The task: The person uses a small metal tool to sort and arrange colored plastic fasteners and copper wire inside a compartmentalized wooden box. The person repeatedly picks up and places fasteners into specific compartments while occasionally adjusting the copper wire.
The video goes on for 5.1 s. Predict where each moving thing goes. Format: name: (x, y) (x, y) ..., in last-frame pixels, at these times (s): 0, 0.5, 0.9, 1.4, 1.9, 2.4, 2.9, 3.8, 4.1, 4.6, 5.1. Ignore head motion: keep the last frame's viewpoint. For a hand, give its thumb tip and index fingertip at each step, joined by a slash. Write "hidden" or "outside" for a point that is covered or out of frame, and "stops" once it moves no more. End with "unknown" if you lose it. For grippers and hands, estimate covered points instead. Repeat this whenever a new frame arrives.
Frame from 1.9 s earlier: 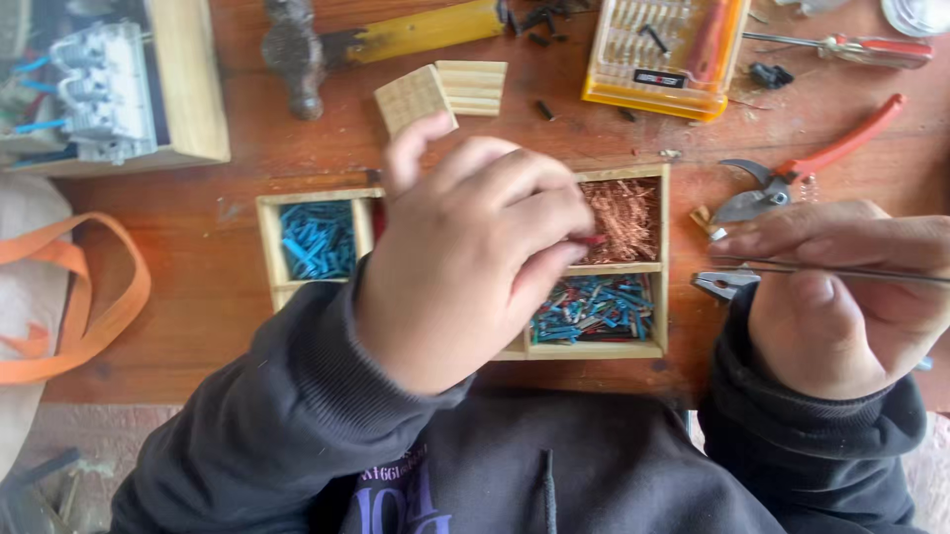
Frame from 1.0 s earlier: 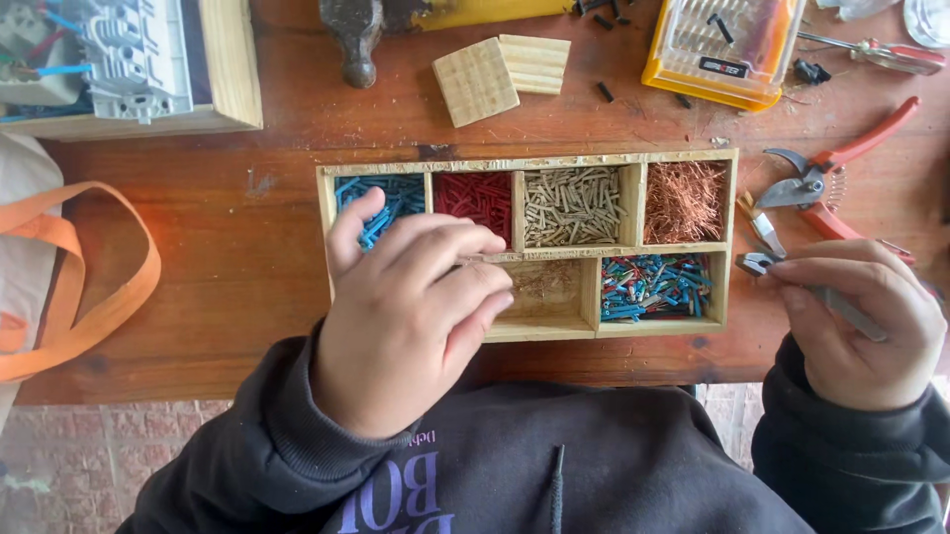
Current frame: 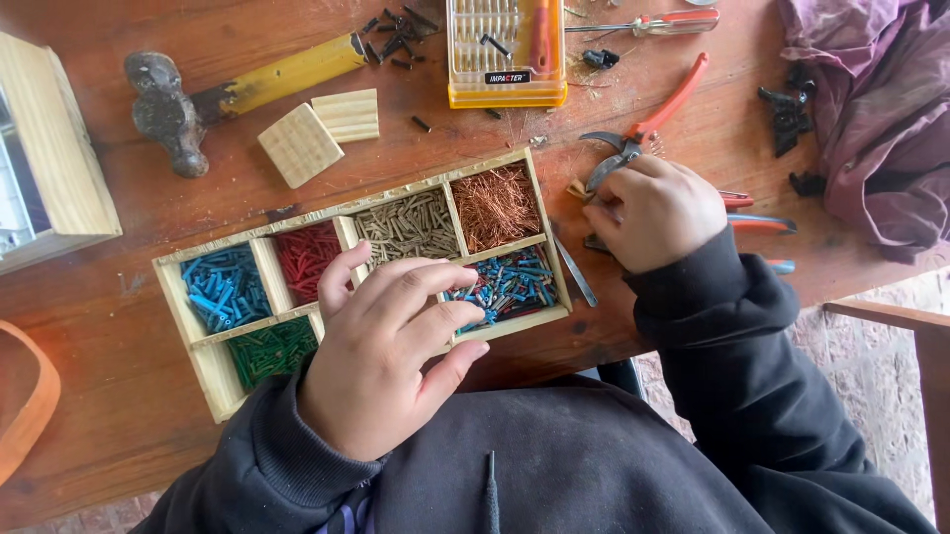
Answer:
small flat paintbrush with white handle: (597, 205) (594, 210) (633, 140) (642, 322) (833, 307) (845, 309) (619, 298) (380, 325) (373, 328) (398, 321) (386, 330)
left hand: (487, 336)/(476, 327) (482, 328)/(472, 315) (489, 327)/(480, 309) (679, 362)/(654, 370) (809, 306)/(786, 295) (756, 317)/(720, 301) (462, 312)/(459, 327) (245, 366)/(269, 350) (260, 363)/(274, 345) (273, 355)/(280, 342) (275, 349)/(285, 338)
right hand: (592, 208)/(617, 211) (579, 206)/(567, 197) (633, 125)/(636, 134) (651, 240)/(650, 262) (879, 331)/(832, 297) (921, 309)/(869, 296) (698, 295)/(661, 292) (385, 342)/(376, 315) (382, 345)/(372, 320) (404, 323)/(404, 310) (389, 347)/(378, 319)

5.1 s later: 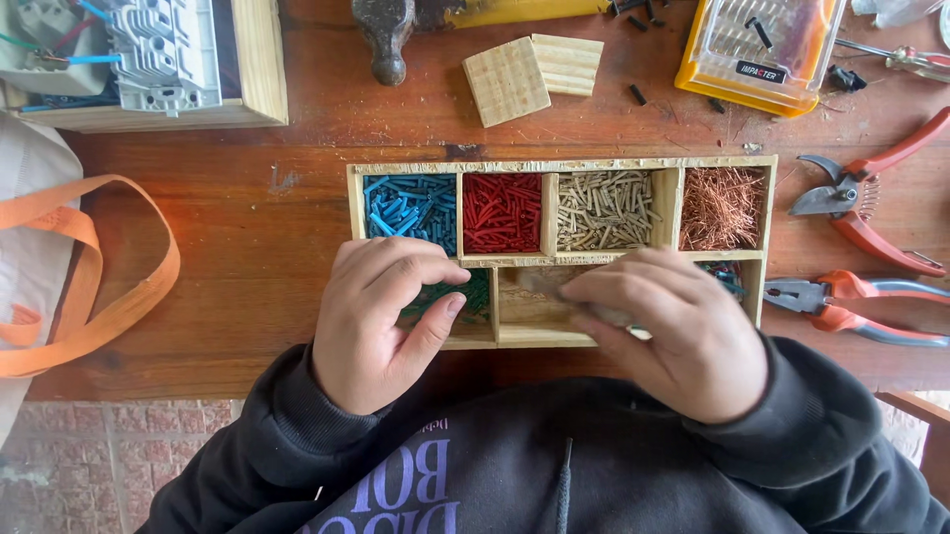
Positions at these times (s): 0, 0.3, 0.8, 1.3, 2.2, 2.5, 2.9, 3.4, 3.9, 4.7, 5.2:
small flat paintbrush with white handle: (586, 304) (600, 302) (565, 323) (619, 309) (587, 293) (595, 302) (578, 308) (592, 305) (564, 304) (630, 310) (636, 335)
small clump of copper wire strands: (567, 276) (572, 277) (572, 278) (579, 279) (563, 280) (569, 279) (577, 278) (587, 276) (591, 282) (598, 292) hidden
left hand: (456, 291)/(461, 281) (456, 291)/(461, 281) (456, 291)/(462, 283) (455, 292)/(461, 285) (455, 296)/(461, 288) (457, 297)/(460, 290) (461, 293)/(464, 287) (458, 293)/(461, 289) (457, 294)/(460, 290) (457, 297)/(461, 292) (570, 359)/(588, 310)
right hand: (572, 320)/(569, 289) (594, 317)/(597, 294) (564, 334)/(554, 314) (622, 308)/(613, 295) (574, 301)/(575, 287) (585, 298)/(588, 295) (582, 310)/(576, 300) (588, 324)/(591, 297) (557, 325)/(552, 293) (615, 304)/(624, 300) (611, 344)/(628, 323)

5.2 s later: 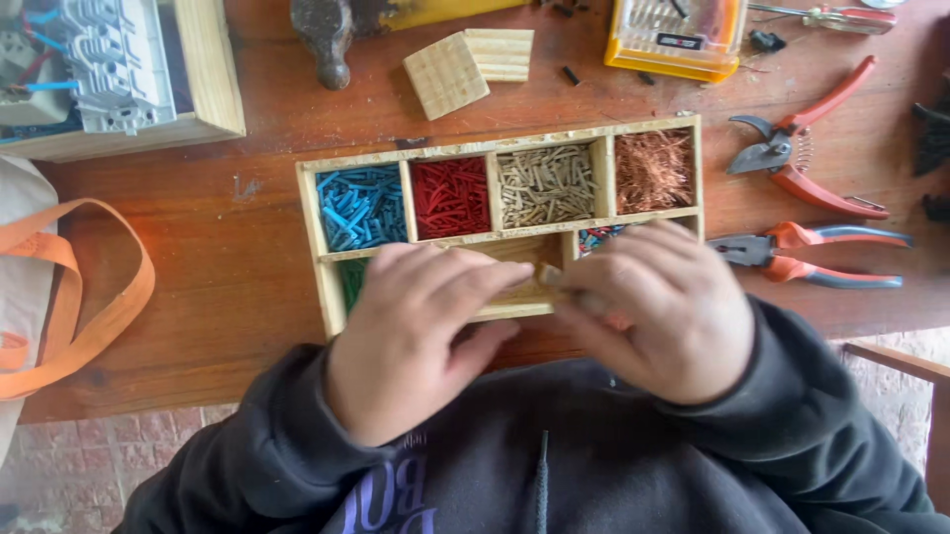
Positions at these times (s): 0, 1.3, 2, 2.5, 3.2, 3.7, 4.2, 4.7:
metal tweezers: hidden hidden (672, 256) (601, 299) (573, 281) (576, 300) stops
small flat paintbrush with white handle: (572, 289) (501, 301) (499, 307) (504, 304) stops
left hand: (518, 321)/(527, 272) (524, 301)/(524, 283) (519, 303)/(523, 289) (518, 299)/(527, 281) (512, 293)/(522, 270) stops
right hand: (550, 301)/(564, 279) (693, 210)/(708, 219) (693, 257)/(682, 251) (593, 312)/(579, 294) (588, 291)/(576, 281) (586, 328)/(573, 308) (582, 325)/(562, 303) (581, 314)/(566, 300)

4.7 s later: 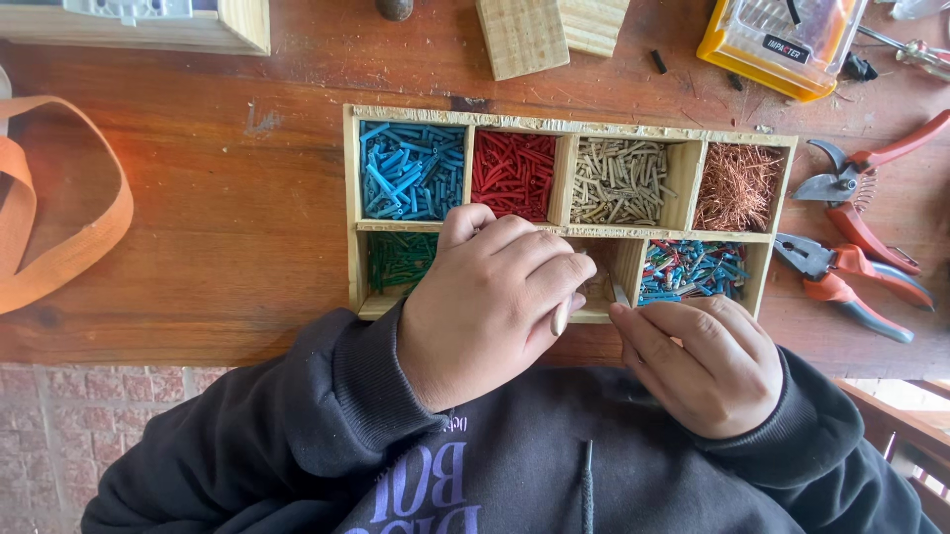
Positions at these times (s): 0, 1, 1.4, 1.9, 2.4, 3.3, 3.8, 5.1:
metal tweezers: (623, 303) (622, 299) (625, 290) (628, 299) (629, 318) (718, 307) (789, 254) (822, 229)
small flat paintbrush with white handle: (563, 309) (564, 304) (566, 300) (559, 301) (540, 295) (652, 285) (743, 227) (726, 230)
small clump of copper wire strands: (603, 276) (601, 271) (606, 270) (609, 273) (609, 280) (724, 261) (815, 210) (790, 206)
left hand: (572, 290)/(590, 270) (577, 289)/(594, 268) (580, 288)/(595, 267) (575, 297)/(588, 273) (558, 299)/(570, 278) (670, 292)/(686, 268) (759, 233)/(784, 210) (743, 235)/(760, 220)
right hand: (627, 323)/(617, 306) (625, 316)/(615, 304) (631, 302)/(617, 288) (644, 319)/(626, 307) (652, 349)/(628, 333) (733, 342)/(715, 324) (809, 278)/(791, 261) (844, 234)/(847, 222)

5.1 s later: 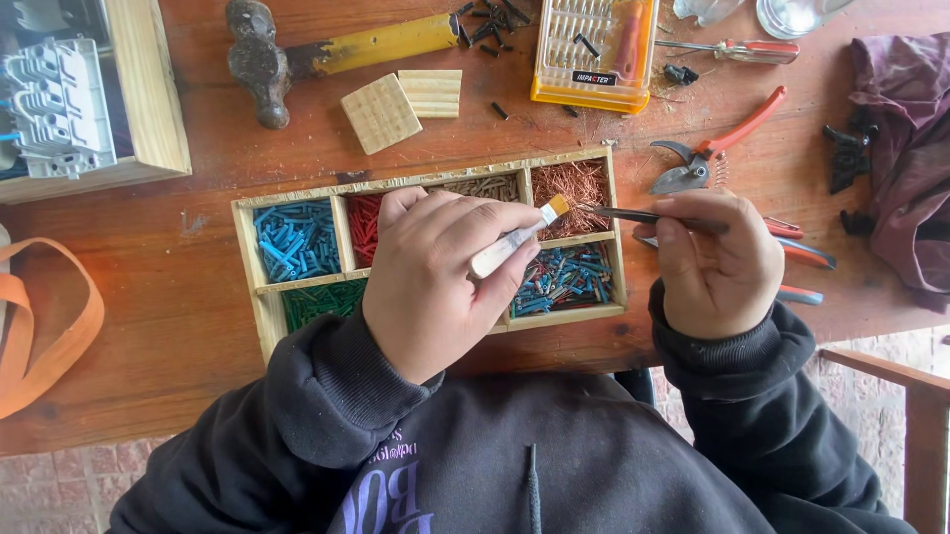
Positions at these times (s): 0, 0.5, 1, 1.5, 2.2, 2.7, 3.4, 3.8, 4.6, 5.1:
metal tweezers: (653, 218) (644, 227) (638, 205) (641, 198) (625, 269) (580, 284) (526, 301) (556, 297) (590, 284) (591, 287)
small flat paintbrush with white handle: (518, 237) (512, 232) (506, 241) (486, 247) (383, 309) (397, 326) (431, 317) (443, 305) (491, 284) (486, 278)
left hand: (534, 239)/(540, 224) (524, 236)/(530, 222) (519, 245)/(524, 231) (497, 250)/(505, 235) (392, 312)/(404, 296) (412, 324)/(413, 308) (432, 305)/(445, 290) (435, 309)/(429, 306) (501, 294)/(493, 294) (495, 274)/(485, 277)
right hand: (670, 219)/(670, 208) (652, 224)/(646, 218) (652, 203)/(649, 196) (652, 194)/(647, 191) (618, 265)/(614, 257) (499, 298)/(491, 282) (519, 302)/(509, 292) (561, 294)/(549, 288) (601, 280)/(591, 272) (603, 283)/(592, 274)

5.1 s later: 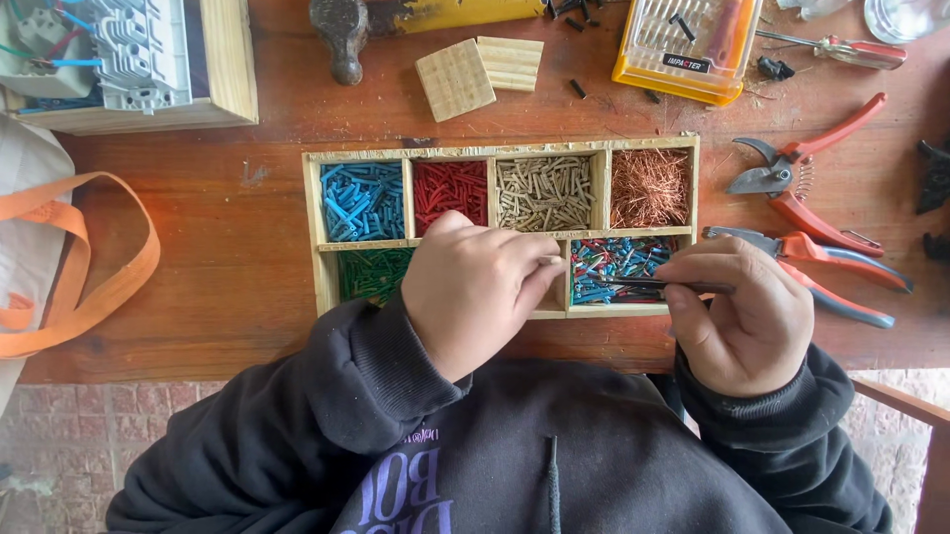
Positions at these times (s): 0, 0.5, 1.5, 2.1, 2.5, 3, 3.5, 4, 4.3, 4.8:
metal tweezers: (663, 285) (619, 290) hidden (551, 242) (559, 239) (555, 249) (581, 279) (571, 288) (566, 301) (572, 308)
small flat paintbrush with white handle: (551, 264) (505, 291) (517, 285) (521, 284) (522, 286) (524, 285) (523, 280) (522, 280) (516, 287) (484, 306)
left hand: (561, 260)/(548, 263) (512, 286)/(514, 285) (517, 283)/(525, 264) (521, 286)/(527, 270) (522, 281)/(519, 278) (521, 285)/(526, 276) (526, 278)/(536, 258) (526, 279)/(531, 263) (518, 283)/(525, 271) (495, 306)/(501, 282)
right hand: (678, 282)/(665, 272) (613, 286)/(604, 281) (572, 270)/(562, 258) (570, 251)/(558, 239) (571, 241)/(565, 234) (566, 258)/(558, 251) (566, 271)/(575, 274) (558, 274)/(584, 298) (557, 288)/(579, 308) (560, 299)/(574, 310)

